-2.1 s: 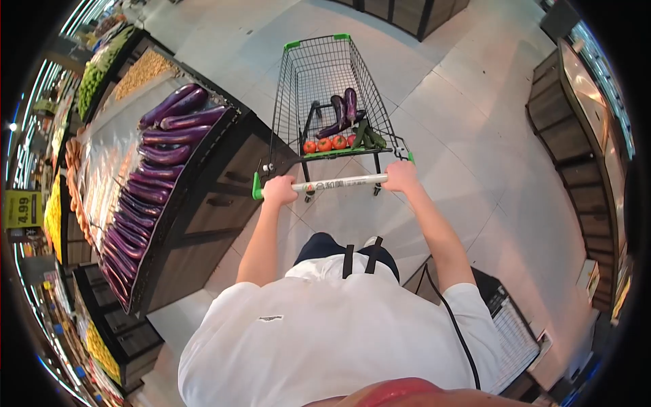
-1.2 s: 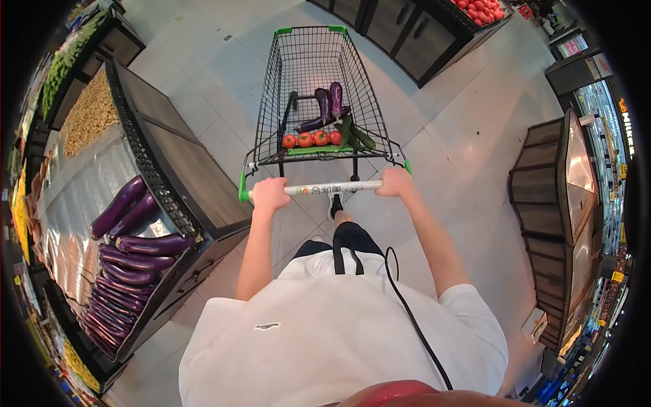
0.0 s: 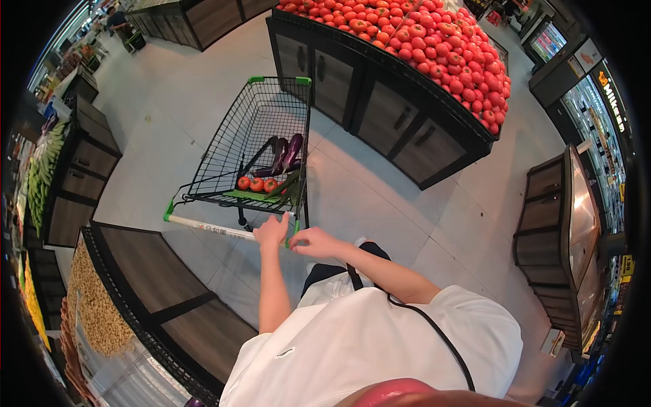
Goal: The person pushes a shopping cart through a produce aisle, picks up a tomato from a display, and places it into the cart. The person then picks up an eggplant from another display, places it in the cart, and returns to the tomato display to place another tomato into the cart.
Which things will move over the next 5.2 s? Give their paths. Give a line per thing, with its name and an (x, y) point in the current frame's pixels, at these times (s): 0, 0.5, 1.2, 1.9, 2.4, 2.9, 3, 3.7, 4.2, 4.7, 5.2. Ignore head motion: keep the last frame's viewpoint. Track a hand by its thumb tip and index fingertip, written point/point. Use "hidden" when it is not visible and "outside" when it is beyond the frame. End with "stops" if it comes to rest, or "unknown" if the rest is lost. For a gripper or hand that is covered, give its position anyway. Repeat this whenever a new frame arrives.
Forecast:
wire shopping cart with green trim: (256, 153) (240, 151) (240, 138) (240, 138) (240, 138) (237, 119) (237, 115) (248, 79) (259, 58) stops
left hand: (286, 215)/(275, 223) (251, 203)/(246, 216) (317, 70)/(318, 68) (345, 10)/(343, 12) (333, 22)/(333, 23) (294, 89)/(289, 88) (292, 86)/(290, 86) (287, 63)/(281, 63) (338, 17)/(336, 17) (356, 4)/(357, 5) outside
right hand: (300, 248)/(295, 238) (362, 151)/(360, 152) (349, 71)/(349, 74) outside (358, 2)/(357, 2) (339, 3)/(338, 3) (336, 7)/(335, 7) (361, 18)/(361, 19) (372, 15)/(371, 16) outside outside

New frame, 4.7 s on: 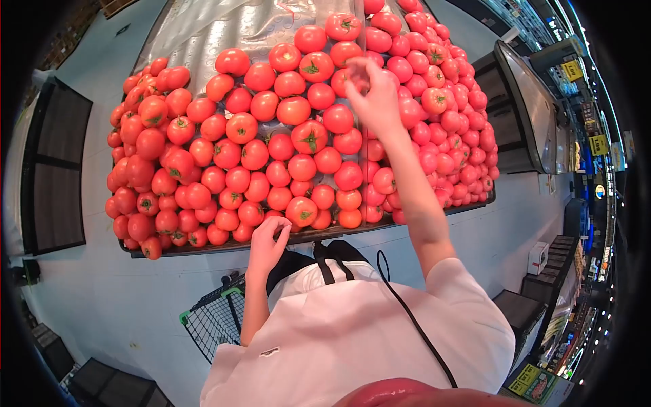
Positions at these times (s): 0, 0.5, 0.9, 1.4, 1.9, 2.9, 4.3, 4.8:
large pinkish-red tomato: (343, 26) (338, 20) (350, 75) (362, 213) (456, 203) (472, 184) (458, 186) (458, 186)
left hand: (287, 228)/(286, 225) (265, 233)/(266, 230) (304, 215)/(301, 194) (362, 236)/(369, 187) (426, 224)/(439, 201) (439, 224)/(446, 214) (268, 223)/(268, 220) (283, 222)/(282, 207)
right hand: (346, 85)/(347, 70) (337, 33)/(331, 10) (372, 70)/(359, 55) (384, 207)/(365, 195) (449, 214)/(466, 195) (464, 189)/(486, 180) (323, 224)/(327, 200) (303, 225)/(312, 193)

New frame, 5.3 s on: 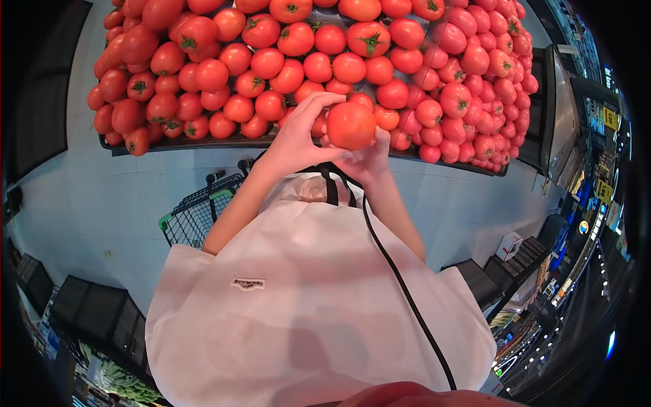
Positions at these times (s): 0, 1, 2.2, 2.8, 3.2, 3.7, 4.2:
wire shopping cart with green trim: (198, 216) (198, 216) (198, 216) (198, 216) (198, 216) (198, 216) (246, 272)
orange-red tomato with green stem: (351, 126) (336, 265) (233, 277) (222, 257) stops
left hand: (344, 154)/(344, 101) (337, 277)/(331, 253) (236, 279)/(238, 281) (222, 260)/(224, 262) (248, 272)/(249, 271) (297, 354)/(295, 358) (309, 335)/(309, 336)
right hand: (380, 124)/(335, 113) (351, 278)/(325, 273) (242, 281)/(228, 273) (228, 259)/(217, 251) (238, 255)/(233, 249) (257, 266)/(250, 256) (270, 276)/(268, 258)

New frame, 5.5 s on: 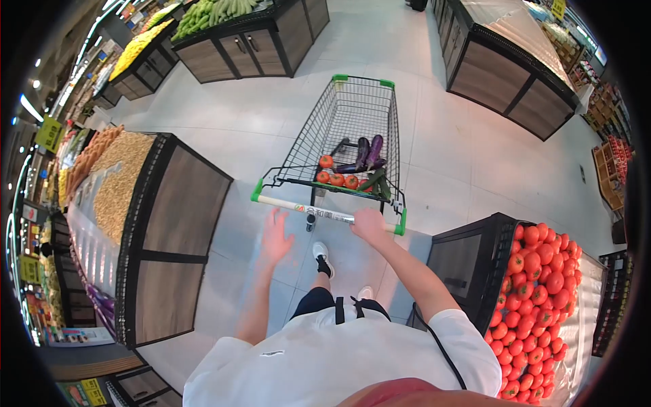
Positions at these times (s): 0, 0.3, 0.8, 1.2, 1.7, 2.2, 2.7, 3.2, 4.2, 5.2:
wire shopping cart with green trim: (344, 153) (336, 123) (329, 86) (332, 57) (334, 32) (335, 15) (344, 0) outside outside outside
left hand: (293, 236)/(287, 214) (291, 180)/(292, 171) (292, 126)/(292, 124) (306, 87)/(306, 86) (311, 51)/(312, 50) (315, 29)/(316, 29) (340, 9)/(333, 8) outside/(341, 1) outside outside
right hand: (353, 226)/(360, 224) (353, 184)/(359, 181) (365, 131)/(371, 132) (370, 85)/(373, 86) (365, 48)/(367, 49) (361, 28)/(364, 30) (358, 14)/(361, 16) (349, 6)/(351, 7) outside outside

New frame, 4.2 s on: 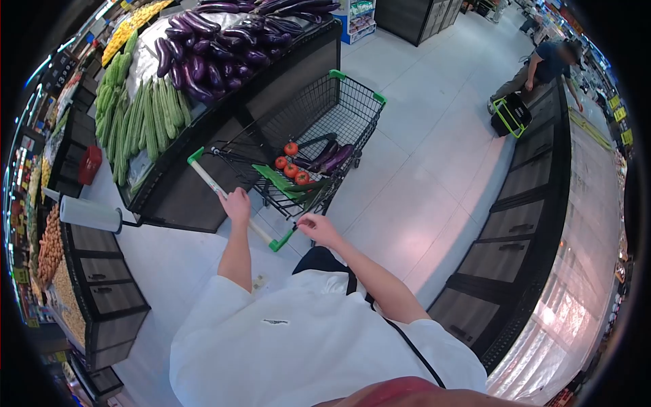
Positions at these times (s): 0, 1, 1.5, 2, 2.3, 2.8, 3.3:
wire shopping cart with green trim: (305, 155) (316, 125) (334, 99) (322, 97) (315, 94) (313, 93) outside
left hand: (243, 192)/(243, 195) (366, 134)/(356, 125) (378, 101)/(368, 103) (374, 88)/(362, 93) (366, 79)/(356, 87) (361, 83)/(357, 90) (317, 3)/(316, 3)
right hand: (302, 229)/(301, 224) (459, 180)/(458, 182) (448, 99)/(448, 101) (403, 52)/(403, 56) (409, 42)/(410, 44) outside outside

